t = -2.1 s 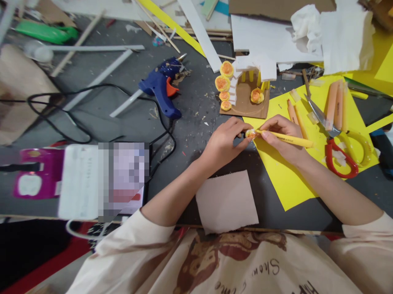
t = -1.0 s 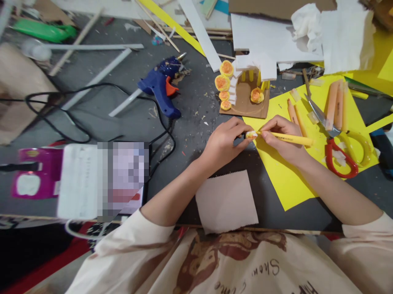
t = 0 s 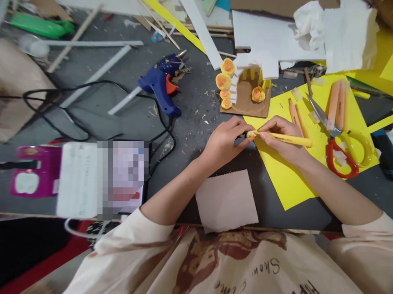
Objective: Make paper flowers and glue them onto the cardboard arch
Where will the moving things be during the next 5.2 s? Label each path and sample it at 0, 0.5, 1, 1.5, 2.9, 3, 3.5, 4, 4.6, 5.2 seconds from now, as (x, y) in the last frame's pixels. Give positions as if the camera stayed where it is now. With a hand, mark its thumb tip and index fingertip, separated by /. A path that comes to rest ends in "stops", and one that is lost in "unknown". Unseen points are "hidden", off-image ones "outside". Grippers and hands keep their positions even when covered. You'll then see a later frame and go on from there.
yellow marker pen: (284, 138) (288, 137) (292, 136) (287, 138) stops

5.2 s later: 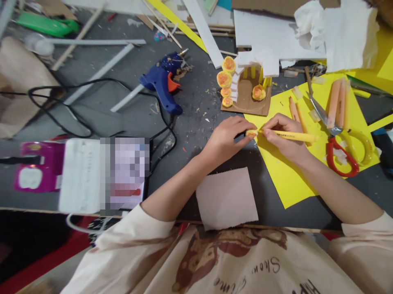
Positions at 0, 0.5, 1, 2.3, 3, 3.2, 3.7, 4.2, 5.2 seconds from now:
yellow marker pen: (288, 135) (285, 137) (295, 132) (286, 136) stops
right hand: (258, 131)/(267, 136) (260, 127)/(258, 130) (274, 118)/(266, 121) (259, 133)/(266, 135) stops

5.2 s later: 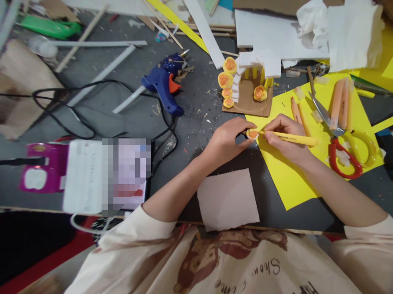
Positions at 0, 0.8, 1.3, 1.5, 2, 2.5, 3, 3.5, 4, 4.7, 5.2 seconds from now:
right hand: (261, 134)/(268, 136) (261, 139)/(268, 141) (260, 139)/(267, 141) (259, 139)/(268, 141) (256, 141)/(266, 142) (258, 141)/(267, 143) (262, 139)/(269, 141) (261, 134)/(268, 135) (262, 132)/(270, 135) (265, 125)/(264, 124) (260, 136)/(266, 135)

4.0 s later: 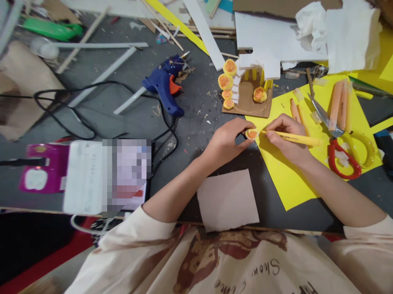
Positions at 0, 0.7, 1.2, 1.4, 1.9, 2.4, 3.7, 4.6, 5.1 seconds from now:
right hand: (261, 132)/(269, 136) (265, 126)/(264, 125) (259, 137)/(266, 136) stops

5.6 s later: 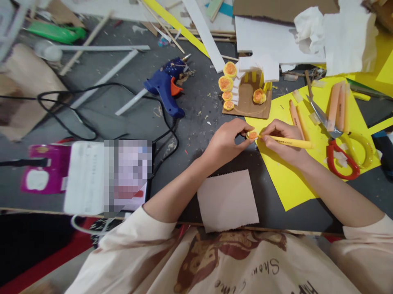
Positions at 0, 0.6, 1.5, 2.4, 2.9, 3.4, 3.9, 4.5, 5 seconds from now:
right hand: (261, 139)/(266, 142) (260, 132)/(259, 134) (257, 142)/(263, 140) stops

